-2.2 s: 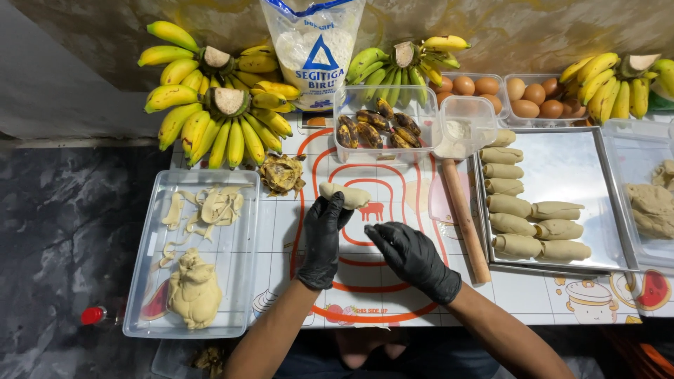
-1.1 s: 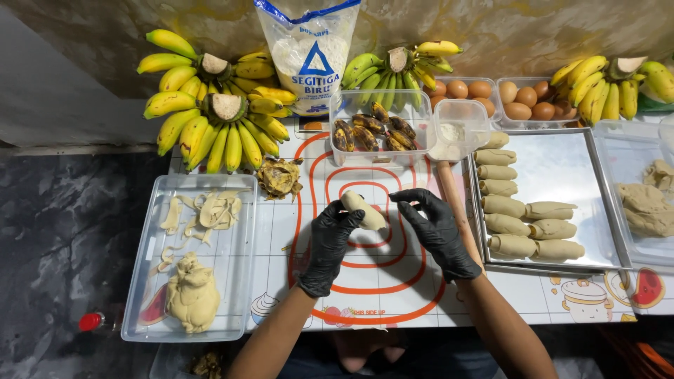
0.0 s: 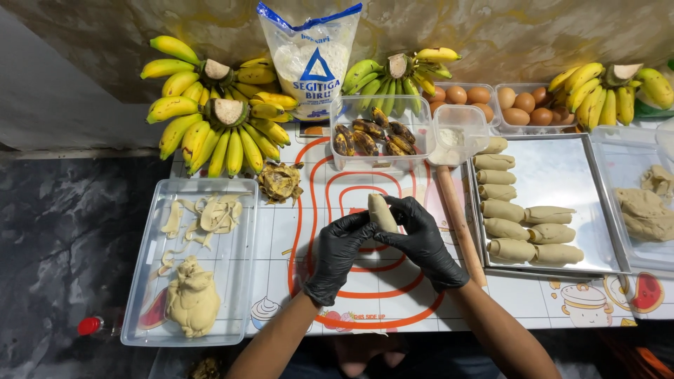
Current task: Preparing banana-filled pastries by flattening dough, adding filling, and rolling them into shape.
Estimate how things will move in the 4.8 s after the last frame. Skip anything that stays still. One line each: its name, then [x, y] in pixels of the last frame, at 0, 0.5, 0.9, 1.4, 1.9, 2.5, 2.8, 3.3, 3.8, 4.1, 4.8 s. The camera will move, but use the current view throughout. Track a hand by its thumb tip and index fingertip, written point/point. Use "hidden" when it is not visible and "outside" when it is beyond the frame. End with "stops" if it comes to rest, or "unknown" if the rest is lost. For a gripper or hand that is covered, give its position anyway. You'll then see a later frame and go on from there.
rolled dough pastry: [382, 214] [388, 211] [392, 212] [389, 216] [389, 214] [540, 203] [541, 194] [537, 199] stops
left hand: [380, 225]/[373, 214] [386, 231]/[375, 213] [379, 226]/[373, 205] [388, 244]/[375, 213] [395, 241]/[384, 221] [382, 240]/[385, 239] [380, 238]/[382, 238] [382, 236]/[383, 235] [380, 231]/[379, 222] [354, 220]/[352, 213] [366, 220]/[370, 208]
right hand: [373, 237]/[384, 195] [390, 221]/[391, 197] [395, 221]/[398, 197] [384, 222]/[394, 203] [385, 217]/[395, 202] [536, 214]/[547, 190] [545, 199]/[541, 184] [541, 194]/[537, 180] [530, 189]/[534, 176] [436, 237]/[435, 216] [423, 218]/[427, 204]

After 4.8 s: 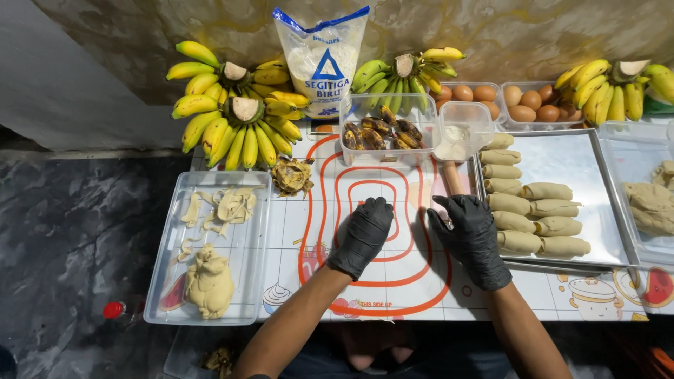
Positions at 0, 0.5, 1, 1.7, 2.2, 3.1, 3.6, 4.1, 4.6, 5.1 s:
bunch of dough scraps: [230, 207] [230, 207] [239, 208] [224, 206] [211, 216] [222, 209] [406, 206] [414, 198] [407, 208] [398, 209]
left hand: [376, 217]/[380, 206] [241, 219]/[240, 213] [263, 216]/[210, 179] [237, 197]/[227, 183] [218, 211]/[201, 210] [228, 210]/[229, 200] [398, 213]/[401, 195] [273, 212]/[267, 198] [240, 218]/[237, 209] [326, 208]/[326, 200]
right hand: [431, 213]/[434, 198] [438, 215]/[442, 203] [433, 220]/[435, 206] [426, 225]/[428, 210] [423, 230]/[425, 215] [422, 232]/[424, 216] [412, 176]/[388, 192] [390, 191]/[388, 192] [402, 187]/[404, 191] [394, 185]/[383, 190]

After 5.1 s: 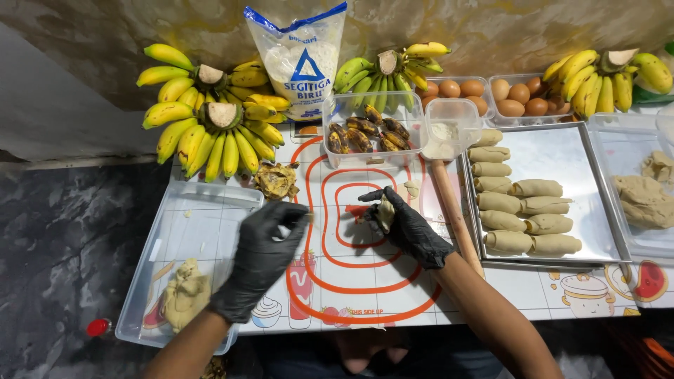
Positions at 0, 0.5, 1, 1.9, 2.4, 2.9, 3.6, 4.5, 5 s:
bunch of dough scraps: [386, 212] [397, 203] [392, 207] [411, 177] [420, 194] [409, 195] [395, 195] [400, 205] [410, 198]
left hand: [309, 217]/[309, 209] [357, 233]/[354, 206] [247, 287]/[239, 303] [350, 201]/[348, 196] [371, 193]/[373, 188] [339, 178]/[348, 167] [339, 179]/[347, 171] [380, 201]/[383, 198] [355, 189]/[367, 185]
right hand: [381, 187]/[370, 192] [374, 211]/[372, 198] [371, 201]/[389, 219] [403, 185]/[403, 173] [412, 169]/[410, 171] [389, 177]/[389, 186] [386, 198]/[381, 190] [391, 186]/[385, 185] [391, 195]/[403, 198]

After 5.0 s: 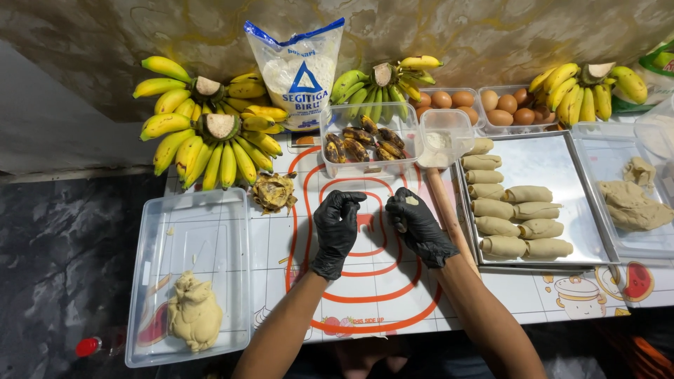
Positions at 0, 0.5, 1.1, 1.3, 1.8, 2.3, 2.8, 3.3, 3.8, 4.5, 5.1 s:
bunch of dough scraps: [408, 207] [419, 206] [401, 210] [395, 205] [387, 198] [399, 212] [391, 212] [384, 212] [373, 200] [374, 225] [375, 208]
left hand: [354, 200]/[366, 196] [342, 201]/[357, 195] [341, 198]/[355, 193] [344, 199]/[358, 194] [343, 202]/[356, 197] [345, 206]/[359, 198] [343, 199]/[357, 191] [350, 201]/[363, 188] [374, 204]/[373, 199] [381, 209]/[376, 226] [376, 202]/[383, 212]
right hand: [388, 205]/[401, 208] [401, 182]/[405, 214] [396, 192]/[384, 180] [398, 185]/[380, 185] [390, 178]/[383, 187] [398, 183]/[389, 205] [386, 193]/[380, 195] [399, 189]/[385, 200] [378, 204]/[379, 194] [375, 217]/[375, 237] [378, 215]/[375, 227]

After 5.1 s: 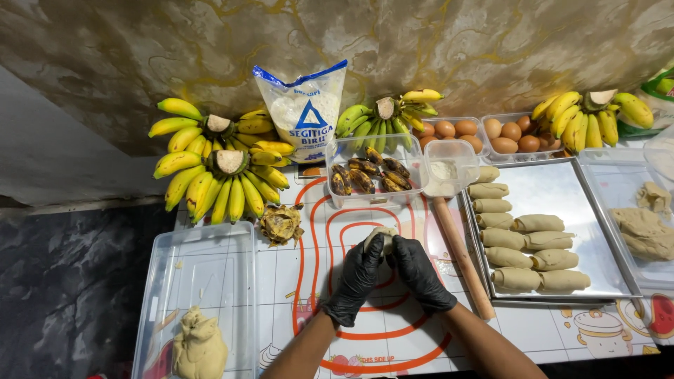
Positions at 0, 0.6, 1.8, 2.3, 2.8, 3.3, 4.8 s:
bunch of dough scraps: [381, 241] [387, 246] [390, 264] [384, 249] [381, 264] [379, 269] [393, 265]
left hand: [382, 236]/[389, 245] [397, 249]/[398, 249] [380, 248]/[379, 247] [392, 261]/[388, 245] [380, 266]/[385, 250] [377, 261]/[374, 245] [390, 245]/[391, 273]
right hand: [384, 247]/[382, 260] [389, 229]/[375, 246] [389, 252]/[385, 257] [400, 241]/[391, 261] [389, 249]/[391, 276] [386, 253]/[393, 275] [380, 247]/[378, 252]

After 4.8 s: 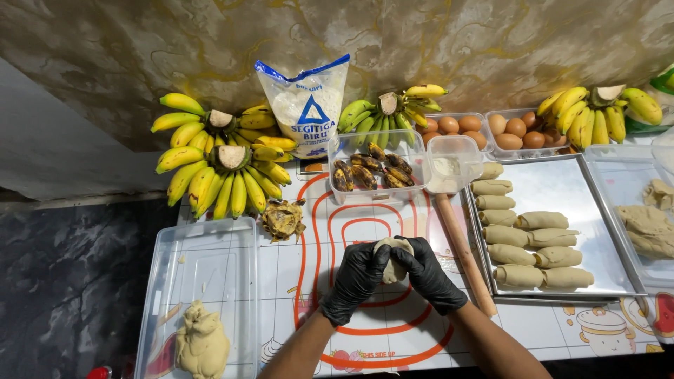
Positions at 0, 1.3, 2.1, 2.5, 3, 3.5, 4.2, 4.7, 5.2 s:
bunch of dough scraps: [393, 260] [389, 273] [390, 249] [388, 269] [386, 242] [385, 246] [391, 267] [392, 269] [386, 264]
left hand: [390, 240]/[390, 267] [392, 256]/[390, 263] [399, 246]/[399, 239] [392, 249]/[385, 268] [377, 234]/[385, 233] [382, 238]/[387, 238] [383, 250]/[384, 238] [383, 250]/[387, 261] [379, 244]/[381, 234]
right hand: [380, 242]/[378, 247] [394, 247]/[393, 261] [398, 232]/[398, 258] [389, 247]/[384, 253] [394, 229]/[394, 223] [386, 236]/[383, 231] [395, 242]/[390, 249] [392, 242]/[391, 252] [386, 246]/[384, 253]

